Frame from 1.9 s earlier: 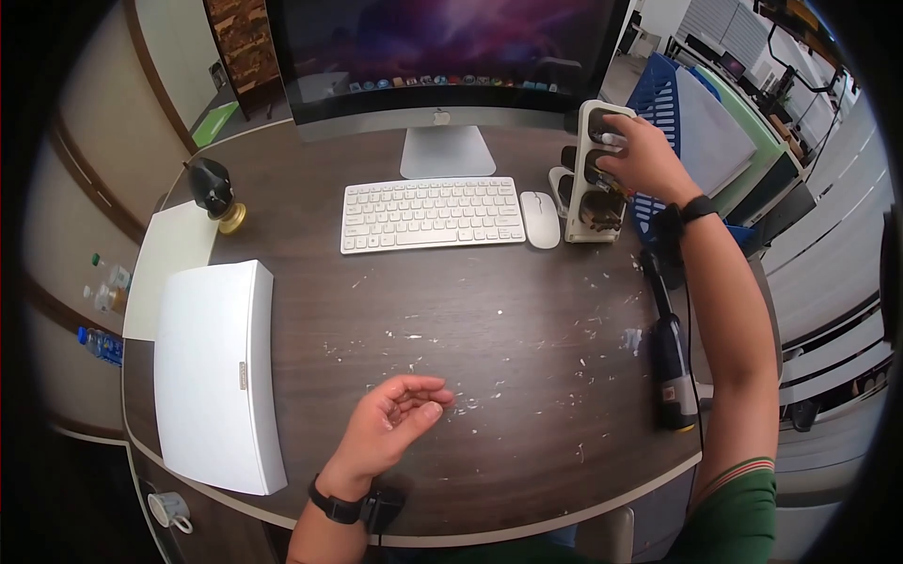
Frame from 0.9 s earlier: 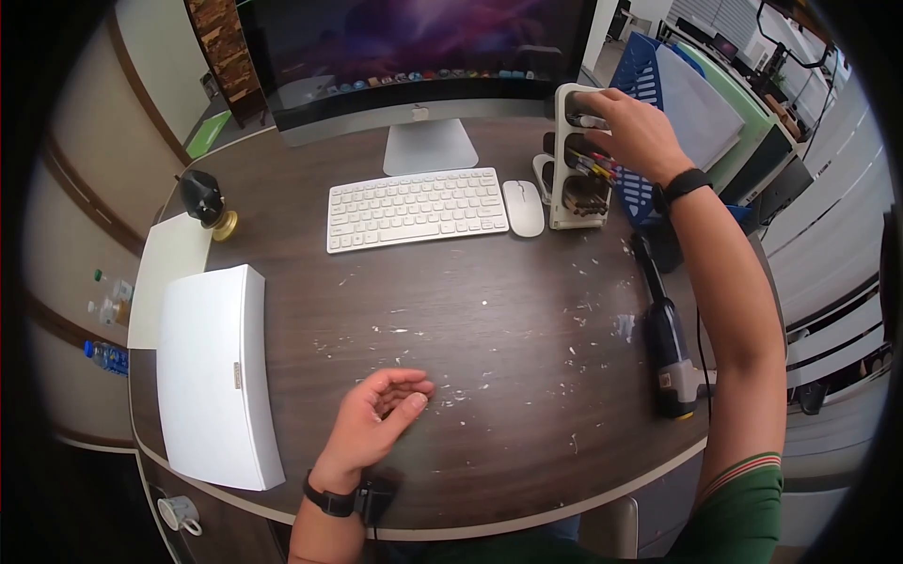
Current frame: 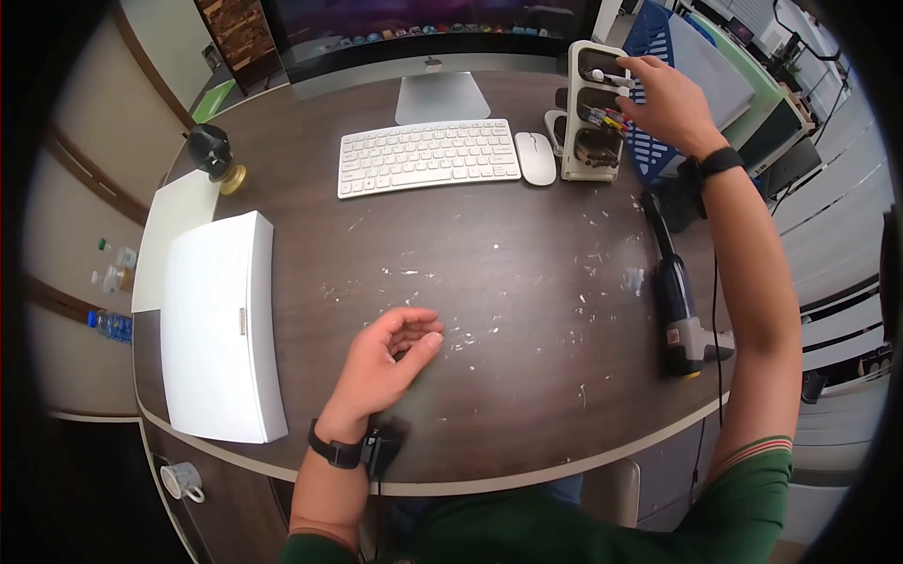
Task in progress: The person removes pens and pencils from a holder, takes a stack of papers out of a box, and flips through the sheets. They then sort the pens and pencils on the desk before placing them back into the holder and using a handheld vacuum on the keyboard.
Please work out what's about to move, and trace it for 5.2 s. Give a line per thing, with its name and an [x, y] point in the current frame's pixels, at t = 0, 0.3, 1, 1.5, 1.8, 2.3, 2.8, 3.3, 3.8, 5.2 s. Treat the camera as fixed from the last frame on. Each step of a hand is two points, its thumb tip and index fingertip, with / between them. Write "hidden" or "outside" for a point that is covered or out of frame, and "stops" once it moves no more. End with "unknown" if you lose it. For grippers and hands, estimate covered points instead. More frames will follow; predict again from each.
black and gray handheld vacuum: [677, 303] [677, 303] [677, 303] [677, 307] [673, 322] [723, 314] [635, 58] outside outside [682, 14]
left hand: [434, 340]/[435, 316] [434, 336]/[434, 317] [439, 333]/[435, 315] [433, 321]/[432, 308] [427, 315]/[428, 304] [409, 309]/[411, 305] [416, 301]/[416, 297] [398, 232]/[406, 231] [395, 227]/[403, 228] [391, 225]/[399, 226]
right hand: [628, 96]/[627, 65] [682, 149]/[683, 114] [729, 373]/[728, 328] [708, 367]/[705, 326] [699, 383]/[703, 353] [657, 458]/[684, 411] [567, 339]/[609, 217] [251, 58]/[265, 16] [252, 34]/[266, 6] [653, 48]/[659, 44]

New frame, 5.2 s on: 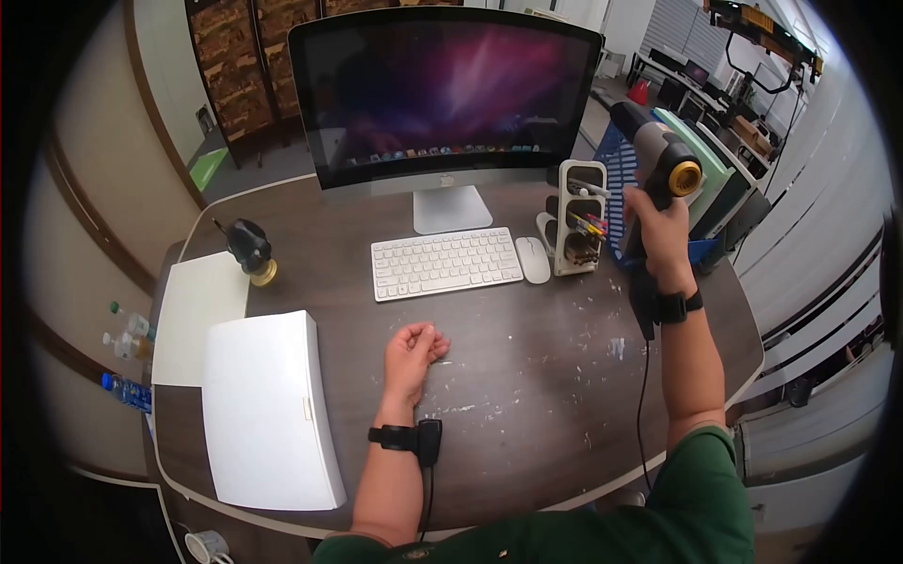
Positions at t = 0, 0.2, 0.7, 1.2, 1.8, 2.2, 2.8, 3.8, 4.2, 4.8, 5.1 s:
black and gray handheld vacuum: [650, 144] [641, 156] [631, 165] [567, 131] [339, 166] [355, 218] [355, 240] [541, 225] [570, 224] [570, 228] [511, 272]
left hand: [430, 326]/[433, 325] [430, 326]/[433, 325] [430, 326]/[433, 325] [431, 326]/[435, 325] [429, 325]/[433, 325] [428, 324]/[433, 324] [428, 324]/[434, 324] [427, 325]/[432, 325] [428, 325]/[432, 325] [427, 325]/[431, 325] [400, 324]/[398, 320]
right hand: [629, 189]/[633, 179] [625, 201]/[629, 198] [622, 210]/[625, 206] [572, 223]/[573, 181] [356, 237]/[361, 226] [378, 279]/[386, 264] [384, 299]/[383, 266] [534, 287]/[544, 274] [558, 279]/[568, 268] [557, 289]/[566, 278] [516, 336]/[525, 319]

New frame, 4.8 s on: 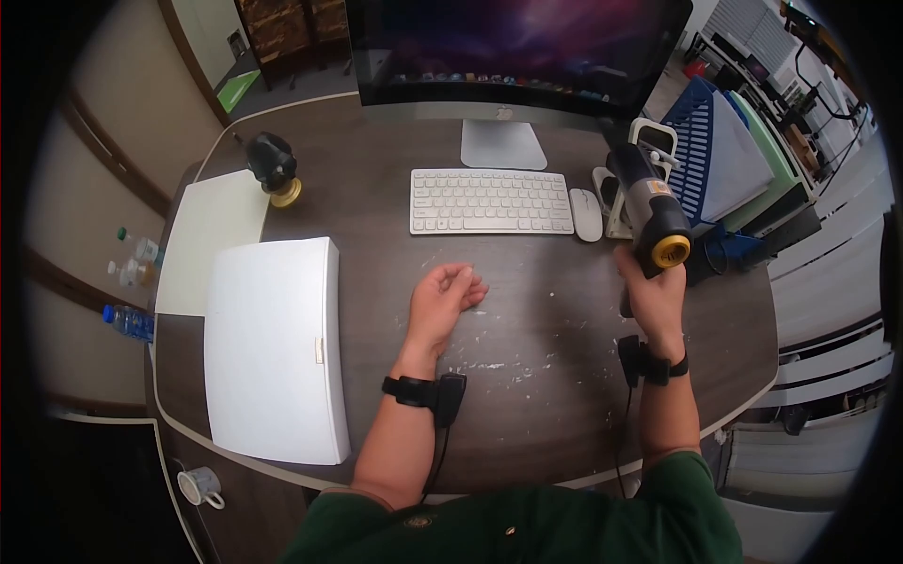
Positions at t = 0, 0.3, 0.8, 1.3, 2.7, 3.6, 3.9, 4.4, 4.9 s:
black and gray handheld vacuum: [645, 190] [578, 226] [494, 225] [507, 222] [519, 239] [606, 241] [517, 235] [495, 230] [521, 234]
left hand: [467, 269]/[469, 268] [436, 264]/[434, 259] [429, 273]/[416, 260] stops
right hand: [621, 254]/[631, 244] [573, 299]/[583, 281] [502, 307]/[507, 281] [507, 298]/[516, 288] [515, 313]/[526, 287] [587, 305]/[599, 279] [515, 309]/[524, 277] [494, 301]/[501, 274] [516, 302]/[523, 276]

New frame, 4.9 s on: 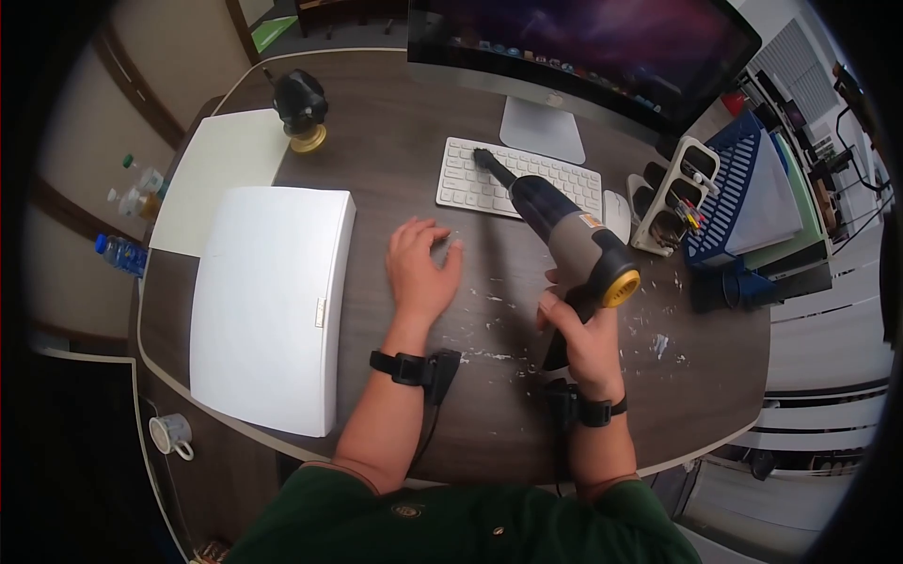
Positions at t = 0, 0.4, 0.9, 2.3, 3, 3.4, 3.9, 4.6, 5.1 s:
black and gray handheld vacuum: [563, 227] [596, 241] [643, 259] [519, 229] [613, 255] [653, 270] [595, 262] [548, 232] [603, 256]
right hand: [546, 298]/[555, 271] [576, 306]/[588, 278] [616, 315]/[629, 292] [500, 313]/[507, 285] [585, 319]/[591, 312] [622, 324]/[631, 302] [577, 336]/[582, 304] [540, 307]/[535, 280] [585, 321]/[582, 295]

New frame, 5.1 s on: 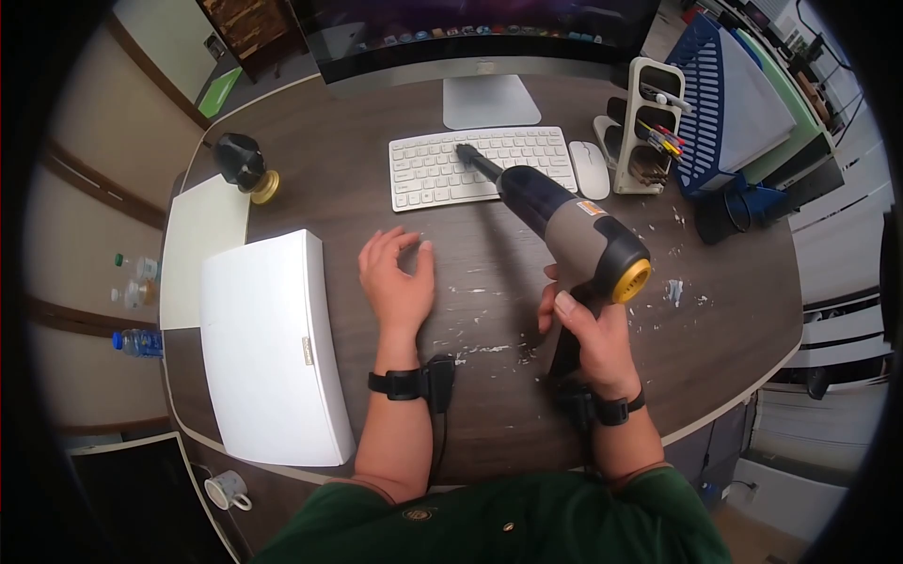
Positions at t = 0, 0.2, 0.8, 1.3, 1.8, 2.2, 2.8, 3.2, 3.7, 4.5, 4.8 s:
black and gray handheld vacuum: [563, 220] [593, 222] [647, 230] [587, 224] [474, 225] [546, 225] [638, 236] [581, 235] [475, 239] [619, 243] [634, 244]
right hand: [558, 298]/[553, 269] [584, 294]/[578, 268] [632, 291]/[628, 267] [575, 306]/[579, 268] [484, 315]/[486, 288] [542, 309]/[547, 293] [621, 310]/[626, 279] [570, 325]/[580, 287] [486, 334]/[490, 305] [604, 322]/[609, 289] [617, 317]/[621, 285]

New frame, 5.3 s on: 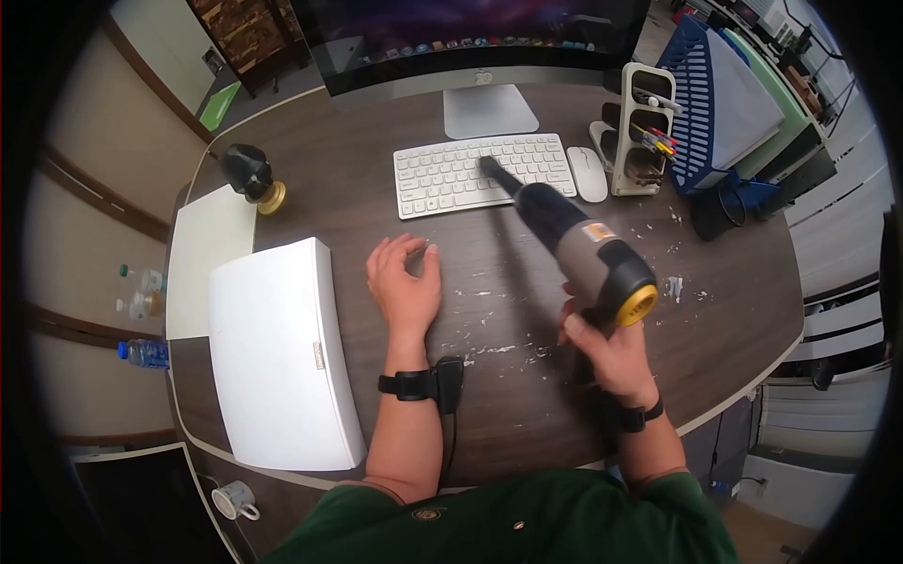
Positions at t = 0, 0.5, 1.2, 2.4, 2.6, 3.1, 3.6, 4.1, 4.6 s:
black and gray handheld vacuum: [573, 237] [494, 246] [590, 244] [563, 251] [493, 258] [551, 252] [622, 255] [641, 254] [538, 260]
right hand: [565, 325]/[573, 293] [502, 337]/[504, 307] [582, 324]/[591, 296] [555, 339]/[564, 304] [509, 347]/[507, 304] [548, 336]/[555, 302] [613, 327]/[617, 293] [626, 322]/[630, 292] [543, 350]/[541, 311]

